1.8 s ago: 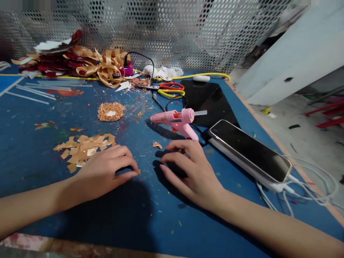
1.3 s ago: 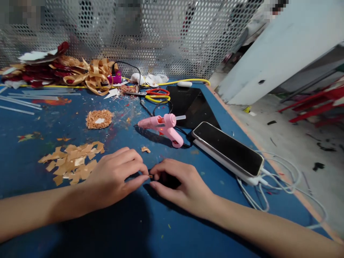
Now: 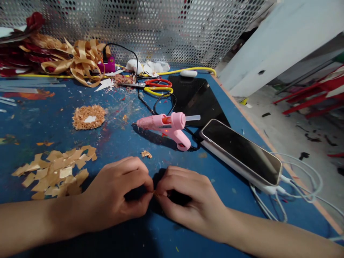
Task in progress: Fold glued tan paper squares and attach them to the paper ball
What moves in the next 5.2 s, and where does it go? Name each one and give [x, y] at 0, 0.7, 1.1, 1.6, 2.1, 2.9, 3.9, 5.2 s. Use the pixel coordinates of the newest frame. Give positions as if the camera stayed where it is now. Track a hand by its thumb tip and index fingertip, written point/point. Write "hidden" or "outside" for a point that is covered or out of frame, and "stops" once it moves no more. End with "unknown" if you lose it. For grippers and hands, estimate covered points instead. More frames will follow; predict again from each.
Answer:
small folded tan paper square: [154, 192] [156, 191] [157, 190] [156, 186] [155, 188] hidden [155, 180] hidden
left hand: [147, 187]/[150, 194] [151, 190]/[149, 200] [151, 186]/[153, 192] [147, 184]/[152, 188] [148, 186]/[153, 190] [150, 192]/[151, 199] [150, 179]/[151, 184] [127, 159]/[168, 174]
right hand: [159, 192]/[160, 202] [160, 198]/[160, 212] [163, 190]/[158, 200] [161, 184]/[161, 195] [161, 184]/[162, 197] [159, 195]/[158, 205] [157, 180]/[159, 185] [165, 179]/[158, 174]

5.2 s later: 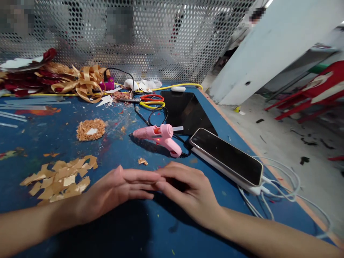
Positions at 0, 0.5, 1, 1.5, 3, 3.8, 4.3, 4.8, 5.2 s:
small folded tan paper square: hidden [140, 179] hidden hidden hidden [140, 178] [142, 172] stops
left hand: [125, 164]/[159, 176] [110, 147]/[132, 158] [116, 163]/[151, 170] [120, 180]/[153, 176] [135, 218]/[160, 189] [147, 247]/[142, 248] [157, 235]/[151, 206] [149, 223]/[146, 217] [144, 209]/[145, 210]
right hand: [158, 181]/[152, 177] [183, 168]/[185, 181] [159, 187]/[159, 183] [160, 191]/[164, 195] [161, 191]/[164, 196] [154, 198]/[148, 203] [165, 220]/[155, 217] [164, 206]/[155, 205] [146, 173]/[144, 172]

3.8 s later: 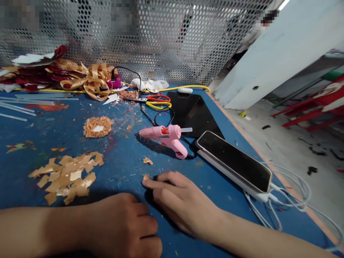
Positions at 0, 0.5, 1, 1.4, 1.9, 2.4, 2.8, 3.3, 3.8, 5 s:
small folded tan paper square: [146, 177] [149, 171] [149, 171] [150, 170] [151, 170] [151, 173] [145, 171] [138, 168] stops
left hand: [151, 245]/[146, 246] [164, 234]/[158, 205] [157, 221]/[153, 216] [150, 208]/[150, 208] [144, 181]/[149, 185] [146, 176]/[152, 179] [142, 169]/[149, 171] [163, 232]/[176, 234] [166, 246]/[165, 243] [149, 227]/[144, 231]
right hand: [159, 197]/[153, 202] [172, 220]/[161, 216] [172, 206]/[162, 204] [151, 172]/[149, 171] [156, 173]/[151, 174] [157, 175]/[153, 178] [174, 168]/[171, 173] [163, 231]/[168, 239] [164, 248]/[173, 249] [163, 173]/[165, 178]

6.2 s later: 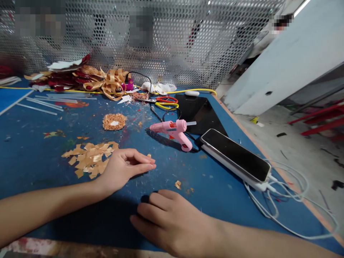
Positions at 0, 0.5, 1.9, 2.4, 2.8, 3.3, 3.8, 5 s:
small folded tan paper cluster: [178, 184] [178, 184] [178, 184] [146, 155] [145, 147] [144, 137] stops
tan paper square: hidden hidden hidden hidden hidden hidden [134, 166] [146, 177]
left hand: [155, 167]/[150, 165] [150, 158]/[148, 160] [143, 170]/[137, 174] [103, 136]/[100, 139] [99, 132]/[104, 140] [111, 149]/[110, 152] [131, 163]/[131, 166] [133, 190]/[142, 175]
right hand: [143, 228]/[136, 224] [149, 230]/[145, 226] [177, 176]/[176, 181] [156, 156]/[149, 157] [149, 161]/[143, 162] [163, 170]/[158, 169] [175, 142]/[181, 134] unknown

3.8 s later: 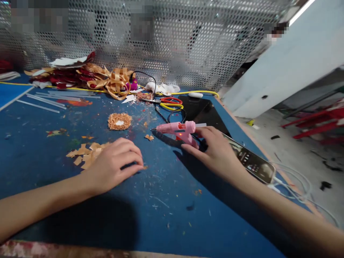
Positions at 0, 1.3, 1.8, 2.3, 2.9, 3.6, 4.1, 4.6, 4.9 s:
pink hot glue gun: [181, 130] hidden hidden [212, 195] [198, 132] [188, 138] stops
tan paper square: [145, 167] [155, 178] stops
left hand: [141, 164]/[141, 166] [142, 192]/[151, 176] [141, 191]/[151, 177] [142, 192]/[151, 177] [138, 194]/[149, 177] stops

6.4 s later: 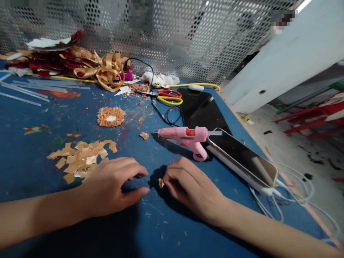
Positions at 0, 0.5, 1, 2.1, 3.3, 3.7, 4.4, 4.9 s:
tan paper square: [161, 183] [171, 177] [170, 172] [172, 175] [169, 181] [168, 183] [168, 176] [168, 176]
left hand: [145, 186]/[146, 177] [167, 173]/[167, 177] [163, 172]/[166, 174] [163, 173]/[165, 178] [161, 178]/[164, 184] [160, 181]/[163, 186] [162, 177]/[164, 182] [161, 175]/[163, 181]
right hand: [168, 178]/[164, 183] [177, 173]/[172, 175] [171, 175]/[169, 176] [172, 176]/[174, 183] [173, 181]/[174, 189] [173, 185]/[174, 190] [172, 175]/[172, 179] [171, 177]/[173, 182]

